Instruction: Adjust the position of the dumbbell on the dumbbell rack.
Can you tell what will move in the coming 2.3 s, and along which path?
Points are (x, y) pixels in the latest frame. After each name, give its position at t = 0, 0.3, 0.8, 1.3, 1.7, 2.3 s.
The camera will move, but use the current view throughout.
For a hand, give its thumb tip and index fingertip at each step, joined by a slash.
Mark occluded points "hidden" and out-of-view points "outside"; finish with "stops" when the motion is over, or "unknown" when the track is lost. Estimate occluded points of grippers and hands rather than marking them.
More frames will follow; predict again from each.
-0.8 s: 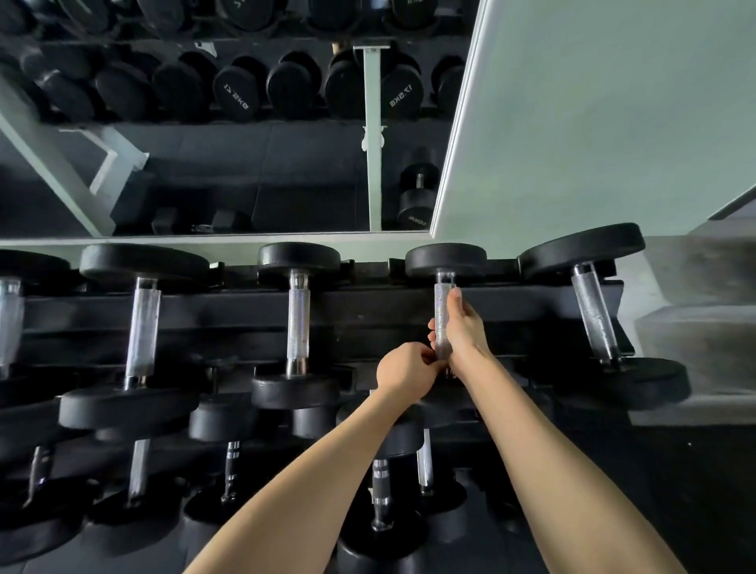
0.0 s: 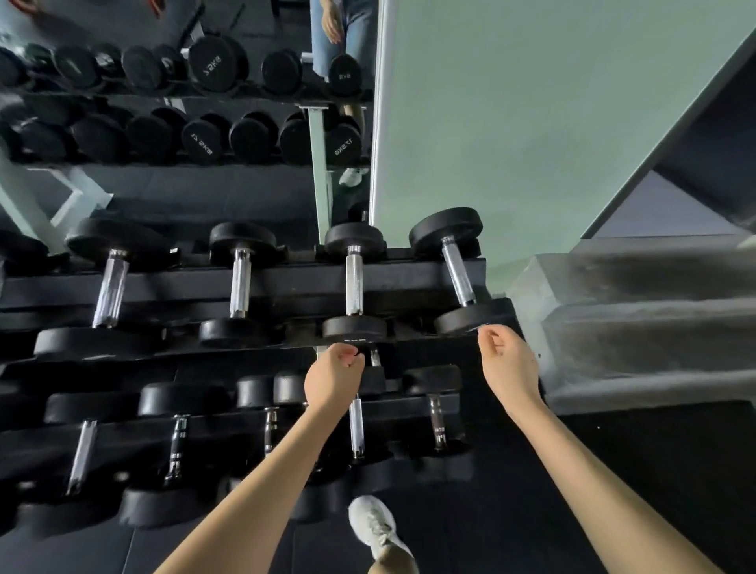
left hand: (358, 352)/(354, 346) (416, 300)/(418, 308) (457, 252)/(458, 255) (463, 254)/(463, 257) (464, 255)/(463, 257) (466, 257)/(464, 263)
right hand: (484, 332)/(477, 333) (507, 280)/(503, 285) (453, 269)/(449, 285) (451, 270)/(450, 297) (455, 267)/(450, 299) (457, 276)/(453, 298)

